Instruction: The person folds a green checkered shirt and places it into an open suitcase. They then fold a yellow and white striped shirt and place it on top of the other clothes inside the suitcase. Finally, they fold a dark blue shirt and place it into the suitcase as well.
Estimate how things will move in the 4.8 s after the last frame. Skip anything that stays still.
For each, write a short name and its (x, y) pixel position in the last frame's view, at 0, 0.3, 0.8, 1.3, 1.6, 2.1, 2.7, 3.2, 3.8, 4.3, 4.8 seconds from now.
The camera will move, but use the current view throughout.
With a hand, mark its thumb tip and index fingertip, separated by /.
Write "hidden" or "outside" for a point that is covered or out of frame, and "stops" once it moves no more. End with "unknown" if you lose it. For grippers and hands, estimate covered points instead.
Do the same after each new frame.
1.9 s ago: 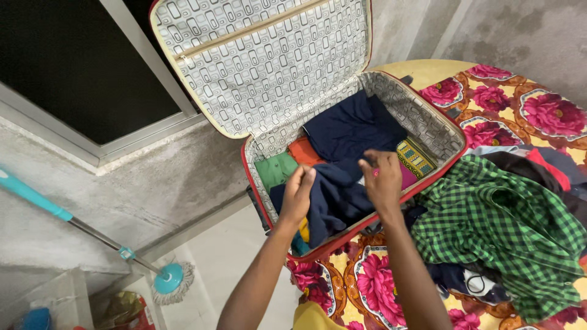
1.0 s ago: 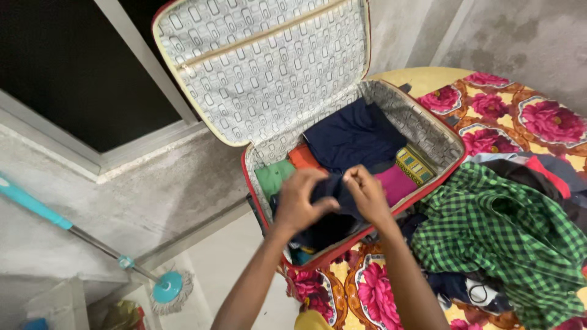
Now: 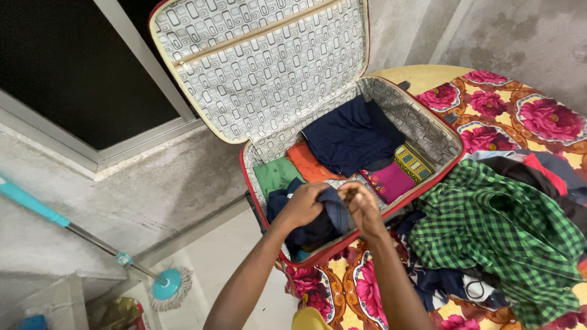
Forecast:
yellow and navy shirt with striped band: (314, 215) (315, 213) (312, 194) (323, 201) (320, 196) (316, 207) (333, 204) (331, 203) (327, 203) (337, 206) (325, 202)
left hand: (321, 203)/(332, 188) (320, 195)/(331, 187) (264, 164)/(260, 162) (345, 193)/(328, 173) (349, 209)/(341, 200) (326, 176)/(317, 183) (319, 201)/(310, 196) (326, 196)/(312, 192) (324, 203)/(323, 204) (318, 221)/(311, 209) (315, 186)/(314, 185)
right hand: (346, 197)/(342, 189) (336, 210)/(336, 197) (375, 176)/(377, 168) (343, 162)/(345, 164) (353, 159)/(353, 161) (330, 207)/(334, 197) (374, 162)/(376, 163) (351, 175)/(355, 177) (352, 179)/(359, 166) (388, 168)/(386, 169) (354, 186)/(357, 175)

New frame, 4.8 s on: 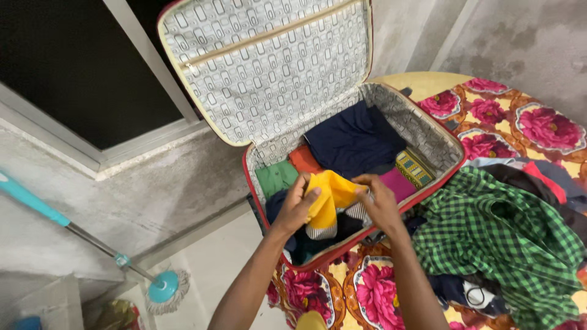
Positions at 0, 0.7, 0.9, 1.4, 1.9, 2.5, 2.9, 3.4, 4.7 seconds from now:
yellow and navy shirt with striped band: (328, 204) (340, 202) (338, 199) (337, 191) (338, 199) (312, 193) (290, 209) (300, 204) (299, 206)
left hand: (318, 188)/(317, 186) (316, 222)/(311, 205) (282, 200)/(281, 188) (271, 185)/(278, 182) (340, 212)/(321, 188) (304, 190)/(294, 175) (259, 175)/(251, 167) (293, 170)/(284, 154) (277, 161)/(306, 159)
right hand: (357, 189)/(360, 178) (379, 182)/(373, 172) (390, 183)/(384, 173) (402, 169)/(400, 164) (363, 173)/(359, 168) (347, 203)/(347, 197) (313, 243)/(306, 224) (322, 204)/(324, 190) (326, 211)/(322, 198)

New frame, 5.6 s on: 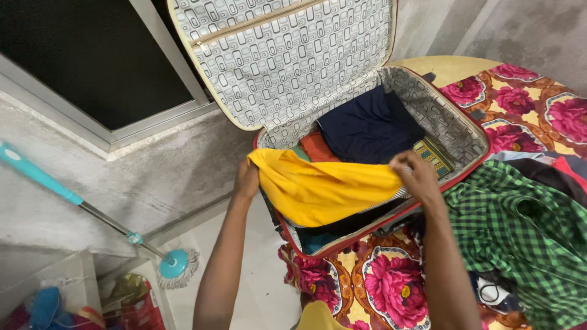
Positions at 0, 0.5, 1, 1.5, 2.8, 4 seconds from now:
yellow and navy shirt with striped band: (326, 191) (349, 188) (355, 180) (357, 194) (351, 191) (549, 206)
left hand: (259, 154)/(271, 156) (299, 175)/(293, 158) (304, 179)/(306, 175) (295, 179)/(280, 187) (336, 171)/(344, 170) (472, 221)/(464, 185)
right hand: (389, 164)/(393, 161) (386, 153)/(380, 156) (374, 160)/(401, 122) (397, 152)/(415, 147) (352, 202)/(359, 175) (497, 225)/(533, 215)

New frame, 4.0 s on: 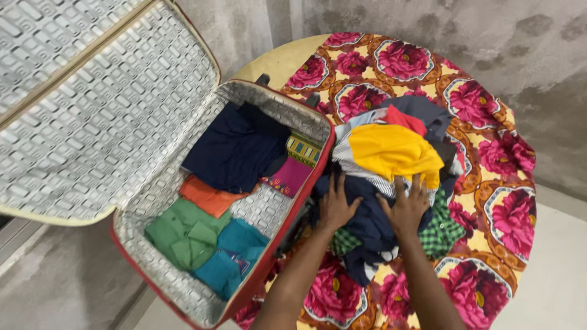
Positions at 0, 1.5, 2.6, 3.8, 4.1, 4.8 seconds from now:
yellow and navy shirt with striped band: (381, 179) (376, 190) stops
plain green buttoned shirt: (186, 234) (186, 234) (184, 219) (202, 233) (199, 234) (204, 232)
teal folded shirt: (231, 257) (261, 225) (231, 252) (203, 271) stops
left hand: (360, 200)/(342, 171) (269, 232)/(259, 229) (231, 211)/(226, 209) (246, 225)/(241, 222) (242, 225)/(241, 224) (239, 222)/(237, 222)
right hand: (378, 196)/(397, 176) (279, 232)/(282, 222) (242, 219)/(245, 212) (251, 213)/(245, 207) (247, 225)/(244, 214) (251, 227)/(246, 220)

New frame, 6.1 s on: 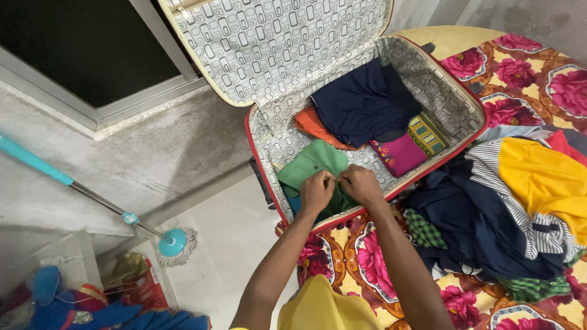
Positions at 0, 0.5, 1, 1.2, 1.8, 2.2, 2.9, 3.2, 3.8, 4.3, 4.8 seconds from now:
plain green buttoned shirt: (316, 170) (317, 171) (316, 170) (316, 173) (317, 171) (317, 170) (317, 172) (316, 170) (328, 173) stops
left hand: (334, 178)/(331, 177) (333, 178)/(332, 176) (334, 180)/(329, 179) (332, 182)/(331, 179) (332, 179)/(330, 178) (335, 182)/(333, 185) (332, 175)/(331, 180) (328, 174)/(325, 177) (285, 143)/(293, 172) (287, 151)/(293, 182) (293, 153)/(297, 186)
right hand: (340, 180)/(342, 177) (342, 182)/(343, 180) (340, 182)/(343, 179) (340, 182)/(341, 177) (340, 181)/(341, 175) (343, 181)/(341, 175) (341, 177)/(340, 171) (340, 174)/(339, 171) (418, 152)/(401, 184) (432, 162)/(412, 195) (434, 166)/(414, 199)

